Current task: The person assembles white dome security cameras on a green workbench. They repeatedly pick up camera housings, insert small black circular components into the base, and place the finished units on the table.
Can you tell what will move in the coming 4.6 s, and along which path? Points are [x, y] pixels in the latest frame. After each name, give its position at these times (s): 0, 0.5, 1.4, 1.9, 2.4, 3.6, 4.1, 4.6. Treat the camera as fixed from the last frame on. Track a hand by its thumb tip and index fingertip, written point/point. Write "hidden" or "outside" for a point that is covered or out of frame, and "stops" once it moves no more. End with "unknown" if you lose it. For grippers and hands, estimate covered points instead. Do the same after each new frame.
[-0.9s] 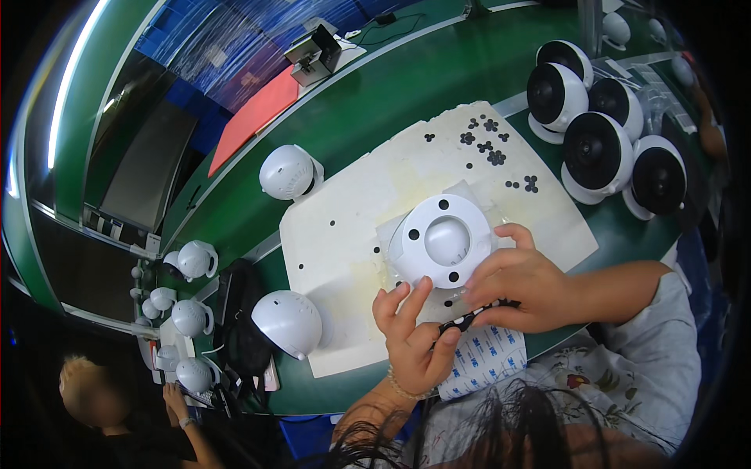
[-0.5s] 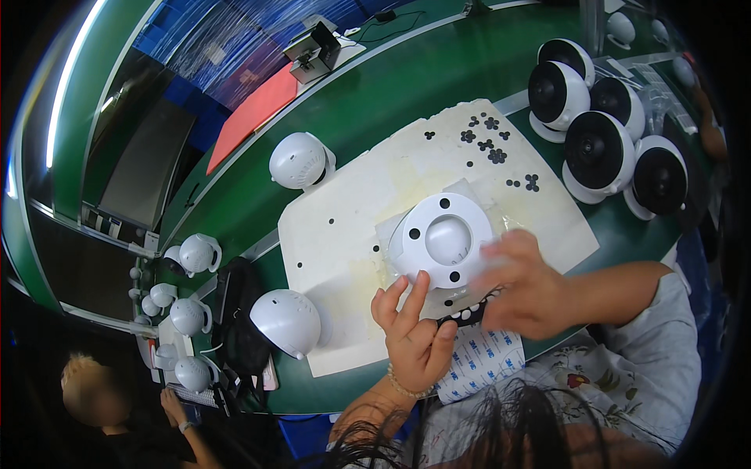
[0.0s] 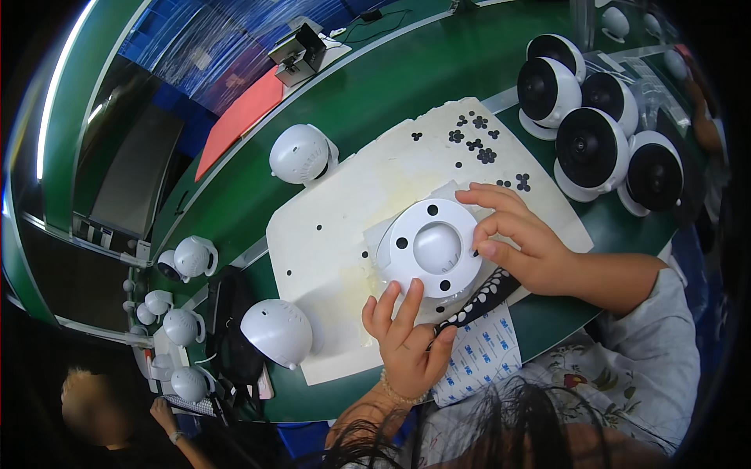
white dome security camera: [431, 249] [431, 249] [431, 70] [447, 66] stops
white dome security camera: [303, 155] [303, 155] [303, 155] [348, 89] [376, 271] [424, 255] stops
black strip of adhesive pads: [479, 300] [476, 300] [478, 302] [477, 306] [477, 304] [452, 328] [441, 329] [436, 330]
left hand: [452, 327]/[432, 337] [450, 324]/[430, 335] [462, 327]/[448, 301] [469, 330]/[452, 304] [465, 336]/[446, 313] [438, 337]/[436, 327] stops
right hand: [484, 252]/[478, 246] [495, 259]/[486, 243] [436, 119]/[434, 112] [378, 121]/[377, 109] [436, 197]/[437, 197] [462, 348]/[438, 323] [463, 335]/[449, 321] [461, 334]/[443, 333]

